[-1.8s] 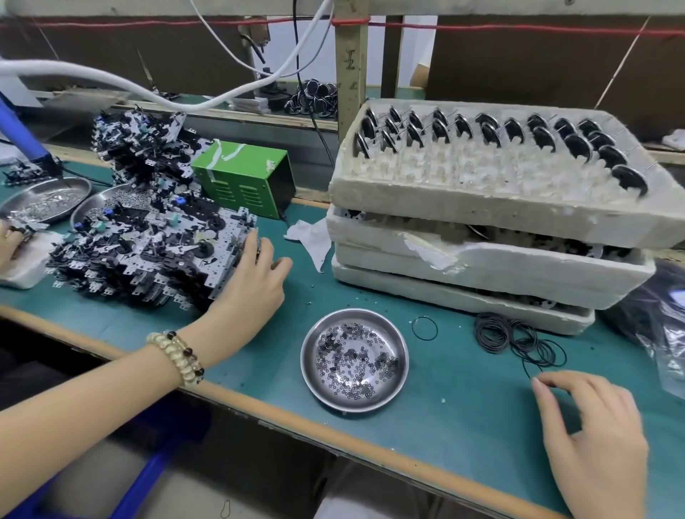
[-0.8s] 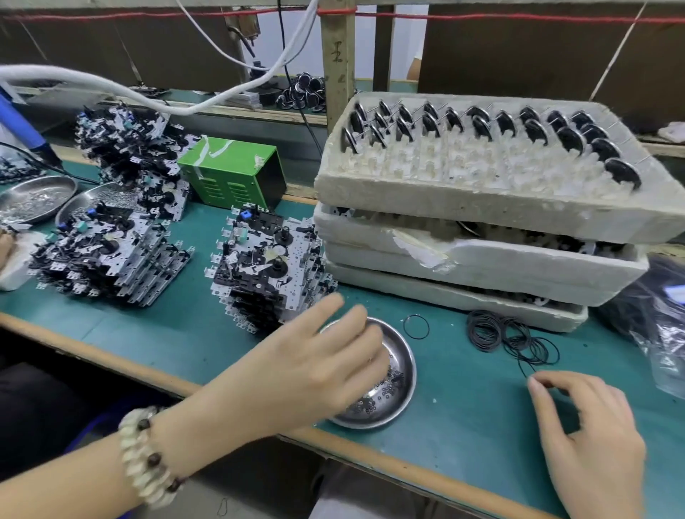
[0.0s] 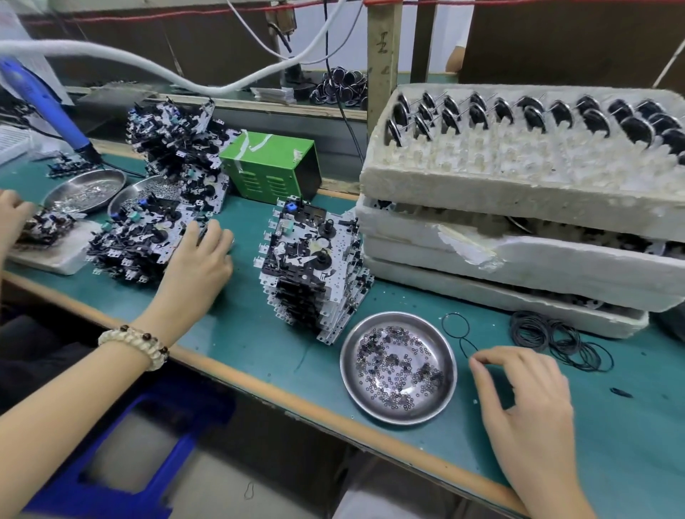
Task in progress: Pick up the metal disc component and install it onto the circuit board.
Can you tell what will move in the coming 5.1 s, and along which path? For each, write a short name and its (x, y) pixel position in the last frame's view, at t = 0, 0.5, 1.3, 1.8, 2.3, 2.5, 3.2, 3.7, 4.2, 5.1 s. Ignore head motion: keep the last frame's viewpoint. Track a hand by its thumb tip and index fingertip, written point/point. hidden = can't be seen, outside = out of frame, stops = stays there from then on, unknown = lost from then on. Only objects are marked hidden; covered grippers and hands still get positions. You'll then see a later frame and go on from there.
medium stack of mechanism boards: (161, 240) (166, 240) (208, 244) (219, 258) (238, 260) stops
short stack of mechanism boards: (118, 248) (118, 248) (118, 248) (118, 248) (118, 248) (118, 248) (118, 245) (155, 246) (171, 254) (222, 259)
black rubber belt ring: (469, 349) (473, 349) (476, 349) (474, 349) (472, 349) (475, 349) (477, 350) (476, 350) (478, 348) (509, 361)
left hand: (204, 264)/(202, 263) (213, 257)/(210, 244) (245, 270)/(241, 288) (165, 216)/(179, 221) (200, 234)/(230, 246) (187, 244)/(192, 250) (180, 252)/(177, 240) (182, 268)/(192, 259) (164, 221)/(151, 236) (331, 267)/(333, 265)
right hand: (479, 364)/(474, 363) (483, 365)/(476, 365) (482, 360)/(480, 370) (481, 366)/(479, 368) (478, 369)/(477, 367) (483, 367)/(482, 368) (484, 367)/(482, 368) (485, 367)/(482, 368) (487, 366)/(485, 369) (522, 368)/(520, 373)

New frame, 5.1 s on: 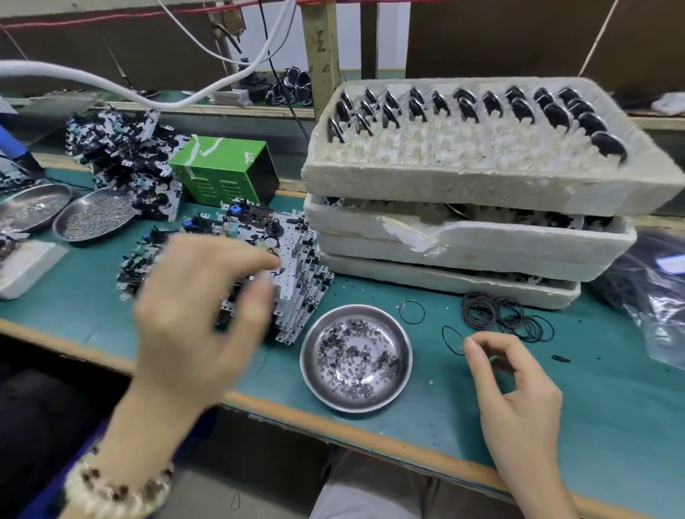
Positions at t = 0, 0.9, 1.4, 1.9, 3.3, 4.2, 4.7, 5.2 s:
metal mechanism board: (265, 244) (261, 215) (417, 320) (524, 404) (542, 421) stops
metal flywheel disc: hidden hidden hidden hidden (480, 252) (540, 398) (552, 394) (546, 404)
black rubber belt ring: (454, 340) (521, 376) (599, 376) (614, 379) (613, 386) (573, 391) (557, 396) (549, 406)
left hand: (262, 265)/(270, 263) (241, 186)/(234, 213) (414, 252)/(411, 282) (474, 343)/(487, 361) (469, 234)/(459, 253) (519, 377)/(525, 395) (538, 385)/(543, 374) (541, 396)/(528, 384)
right hand: (466, 345)/(463, 350) (532, 385)/(531, 390) (622, 387)/(619, 385) (636, 390)/(637, 387) (649, 398)/(634, 391) (584, 396)/(564, 393) (554, 402)/(611, 412) (554, 420)/(607, 424)

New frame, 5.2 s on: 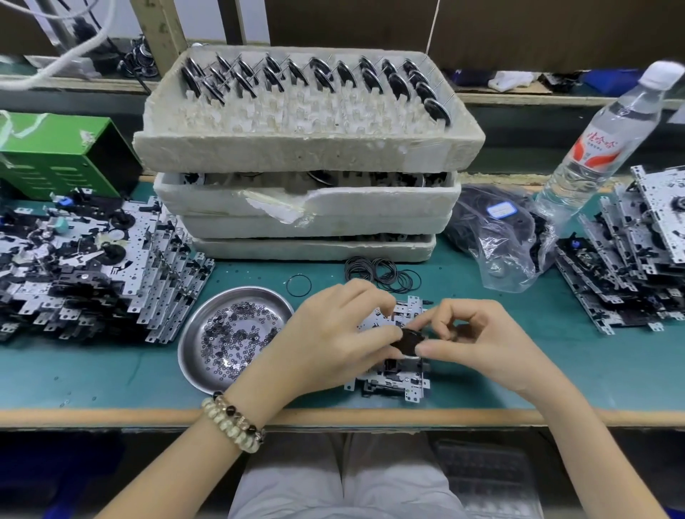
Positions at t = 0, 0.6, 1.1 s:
metal mechanism board: (394, 358) (392, 340) (385, 347)
metal flywheel disc: (407, 341) (414, 320) (412, 328)
black rubber belt ring: (409, 342) (414, 322) (404, 337)
left hand: (402, 335)/(393, 328) (385, 286)/(369, 294) (426, 314)/(406, 305)
right hand: (412, 352)/(451, 346) (412, 333)/(440, 343) (383, 369)/(394, 364)

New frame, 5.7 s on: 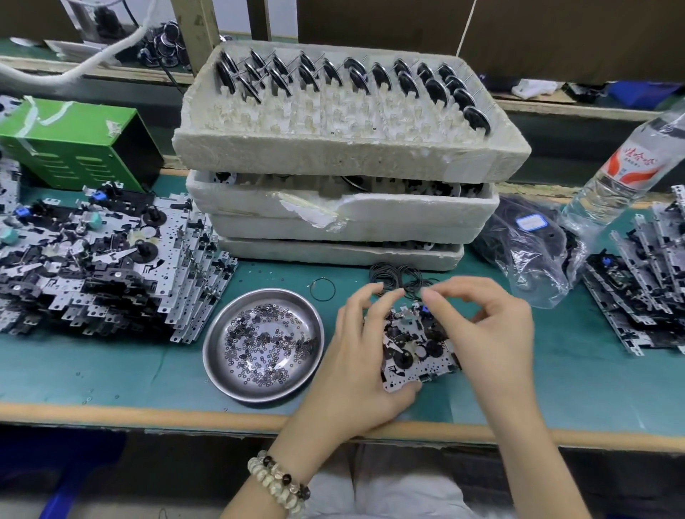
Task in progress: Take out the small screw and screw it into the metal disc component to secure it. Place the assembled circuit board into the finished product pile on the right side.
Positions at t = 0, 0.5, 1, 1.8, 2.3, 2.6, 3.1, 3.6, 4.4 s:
metal mechanism board: hidden (407, 348) (415, 349) (397, 353) (414, 367) (421, 362) (477, 345) (589, 359) (596, 364)
right hand: (417, 292)/(422, 291) (393, 325)/(396, 323) (385, 328)/(393, 327) (414, 340)/(414, 340) (411, 350)/(419, 351) (410, 423)/(408, 314) (458, 384)/(482, 304) (553, 366)/(610, 330) (461, 312)/(457, 312)

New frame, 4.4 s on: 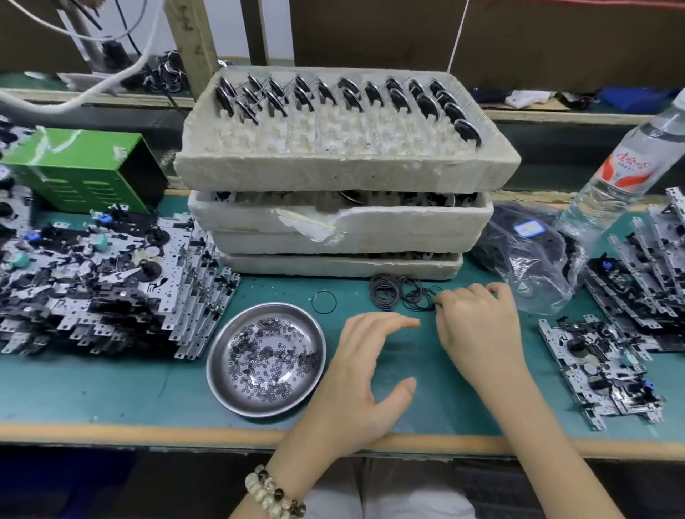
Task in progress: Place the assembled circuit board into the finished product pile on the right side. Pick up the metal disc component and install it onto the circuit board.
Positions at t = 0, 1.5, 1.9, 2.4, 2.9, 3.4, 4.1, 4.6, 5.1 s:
metal mechanism board: (134, 259) (364, 338) (393, 357) (391, 382) stops
metal flywheel disc: (467, 132) (467, 132) (467, 132) (467, 132) (471, 135) (485, 103) (421, 343) (400, 345) (416, 354)
black rubber belt ring: (430, 300) (477, 327) (500, 322) (495, 321) (498, 322) (482, 332) (451, 344) (458, 341) (435, 338)
left hand: (408, 381)/(417, 329) (343, 287)/(334, 332) (363, 316)/(367, 348) (431, 240)/(431, 218) (451, 117)/(457, 134) (459, 84)/(449, 98) (412, 336)/(411, 348) (390, 338)/(387, 351) (397, 348)/(401, 366)
right hand: (463, 321)/(458, 321) (482, 336)/(482, 332) (502, 332)/(505, 328) (498, 333)/(500, 331) (503, 332)/(502, 334) (497, 333)/(494, 336) (475, 346)/(456, 350) (500, 349)/(468, 351) (452, 334)/(455, 341)

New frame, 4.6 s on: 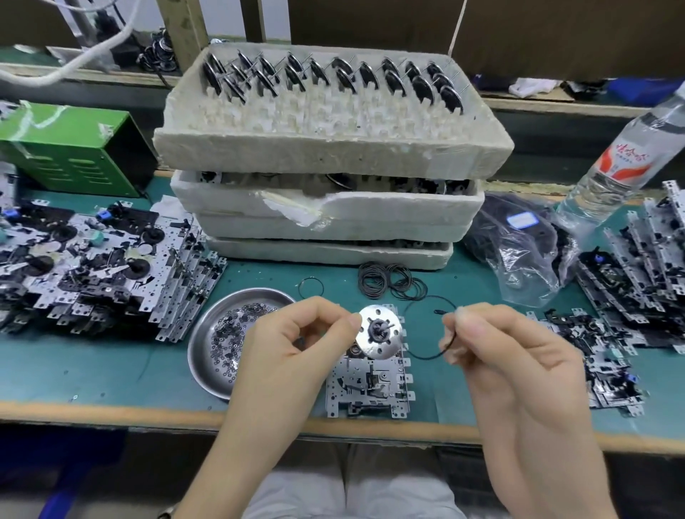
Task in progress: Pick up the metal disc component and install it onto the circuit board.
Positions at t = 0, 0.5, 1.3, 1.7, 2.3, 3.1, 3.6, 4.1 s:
metal mechanism board: (369, 372) (369, 372) (369, 372) (369, 372) (365, 364) (378, 361) (397, 360) (393, 360)
metal flywheel disc: (378, 332) (391, 341) (392, 343) (388, 354) (381, 368) (402, 350) (420, 333) (415, 329)
black rubber belt ring: (430, 327) (412, 325) (395, 342) (390, 354) (382, 370) (402, 352) (421, 336) (409, 341)
left hand: (364, 323)/(364, 337) (369, 334)/(375, 352) (370, 325)/(366, 332) (362, 334)/(362, 344) (377, 337)/(365, 315) (372, 314)/(339, 335) (426, 318)/(411, 317) (430, 319)/(409, 320)
right hand: (468, 336)/(441, 339) (429, 321)/(432, 328) (396, 355)/(433, 345) (389, 359)/(423, 354) (381, 383)/(422, 381) (402, 369)/(437, 368) (413, 344)/(436, 359) (376, 372)/(392, 379)

